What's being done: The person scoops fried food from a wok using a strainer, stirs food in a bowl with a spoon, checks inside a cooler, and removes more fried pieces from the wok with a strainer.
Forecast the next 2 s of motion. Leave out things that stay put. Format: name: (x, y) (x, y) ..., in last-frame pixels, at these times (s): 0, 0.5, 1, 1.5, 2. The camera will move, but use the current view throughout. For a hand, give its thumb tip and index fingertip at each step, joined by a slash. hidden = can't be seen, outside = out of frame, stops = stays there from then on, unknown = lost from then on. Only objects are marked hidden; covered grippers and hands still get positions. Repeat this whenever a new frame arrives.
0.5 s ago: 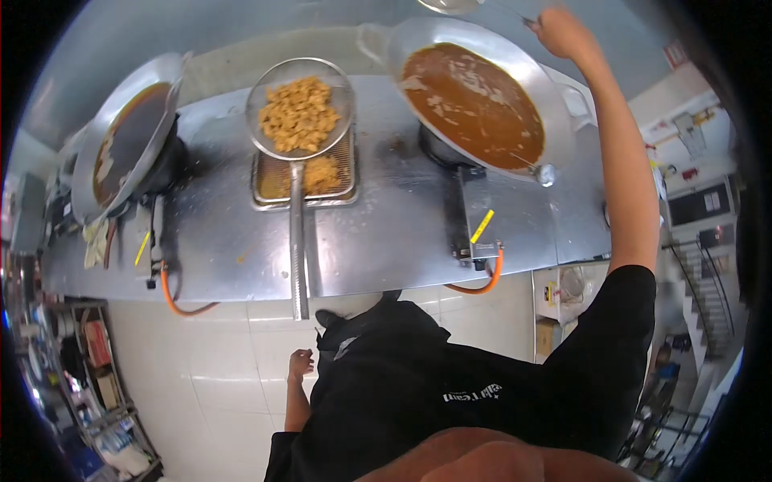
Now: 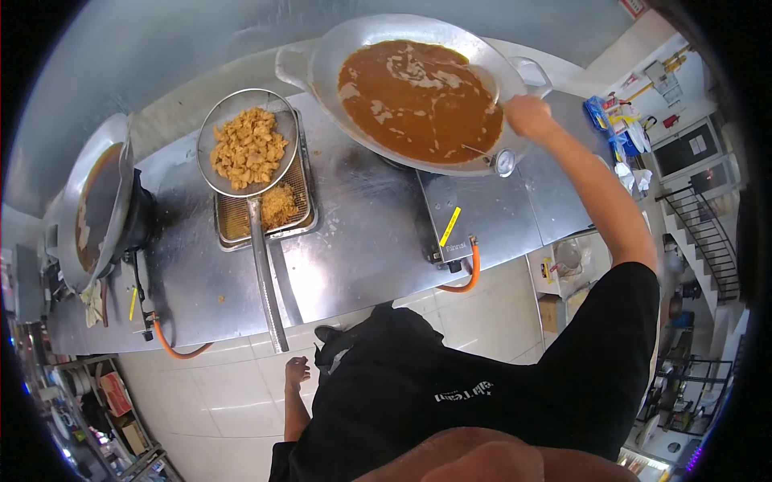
small fine-mesh strainer with wire handle: (480, 87) (397, 108) (394, 111) (385, 107) (254, 212)
right hand: (520, 120)/(519, 117) (468, 147)/(476, 147) (492, 179)/(499, 179) (494, 182)/(499, 187) (351, 207)/(344, 194)

